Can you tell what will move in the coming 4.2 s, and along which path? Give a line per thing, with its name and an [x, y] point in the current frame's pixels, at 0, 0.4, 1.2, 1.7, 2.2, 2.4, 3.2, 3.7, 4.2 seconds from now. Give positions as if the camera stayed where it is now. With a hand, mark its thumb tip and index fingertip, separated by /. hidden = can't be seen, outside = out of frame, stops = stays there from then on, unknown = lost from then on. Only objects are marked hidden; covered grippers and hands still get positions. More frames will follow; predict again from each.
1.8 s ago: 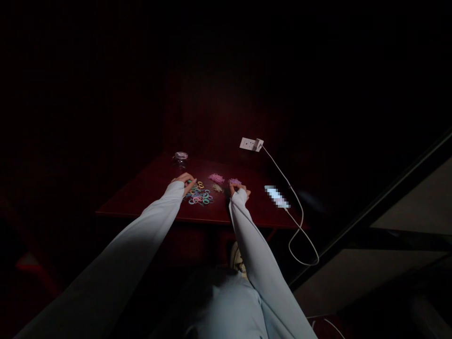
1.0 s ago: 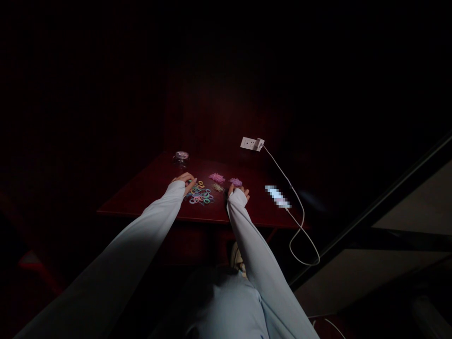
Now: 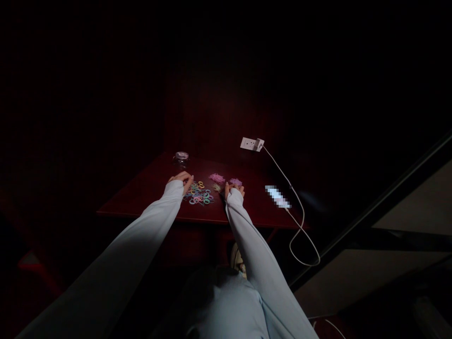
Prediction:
left hand: [191, 176]/[191, 183] [181, 170]/[183, 180] [184, 170]/[184, 181] [185, 171]/[185, 182] [196, 179]/[197, 187] [197, 181]/[199, 187] [197, 179]/[195, 187] [189, 173]/[189, 183] [192, 174]/[191, 185]
right hand: [227, 184]/[224, 191] [217, 185]/[215, 189] [183, 199]/[186, 196] [185, 199]/[185, 198] [195, 185]/[197, 188] [197, 184]/[199, 188] [196, 186]/[198, 188] [186, 199]/[188, 198] [189, 193]/[190, 195]

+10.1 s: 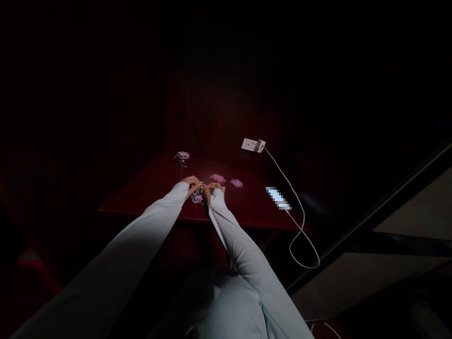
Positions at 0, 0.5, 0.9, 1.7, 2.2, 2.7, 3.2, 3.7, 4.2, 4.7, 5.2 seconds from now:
left hand: [202, 184]/[198, 188] [200, 182]/[196, 186] [195, 179]/[193, 184] [193, 177]/[192, 183] [200, 184]/[198, 189] [201, 185]/[199, 190] [203, 188]/[199, 191] [203, 187]/[202, 191] [202, 183]/[199, 186] stops
right hand: [204, 185]/[203, 191] [207, 184]/[206, 191] [212, 182]/[209, 189] [213, 182]/[211, 189] [204, 184]/[203, 192] [205, 183]/[203, 191] [204, 183]/[204, 192] [205, 186]/[204, 193] [202, 187]/[200, 191] stops

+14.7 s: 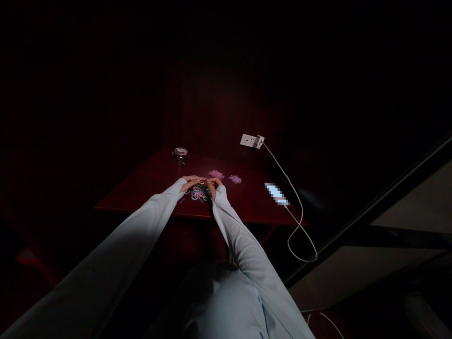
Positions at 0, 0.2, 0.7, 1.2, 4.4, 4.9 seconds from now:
small elastic hair tie: [206, 180] [206, 180] [205, 180] [205, 179] [214, 179] [221, 181]
right hand: [204, 175]/[209, 183] [204, 176]/[208, 184] [203, 177]/[208, 184] [205, 177]/[208, 184] [212, 175]/[215, 183] [222, 180]/[223, 183]

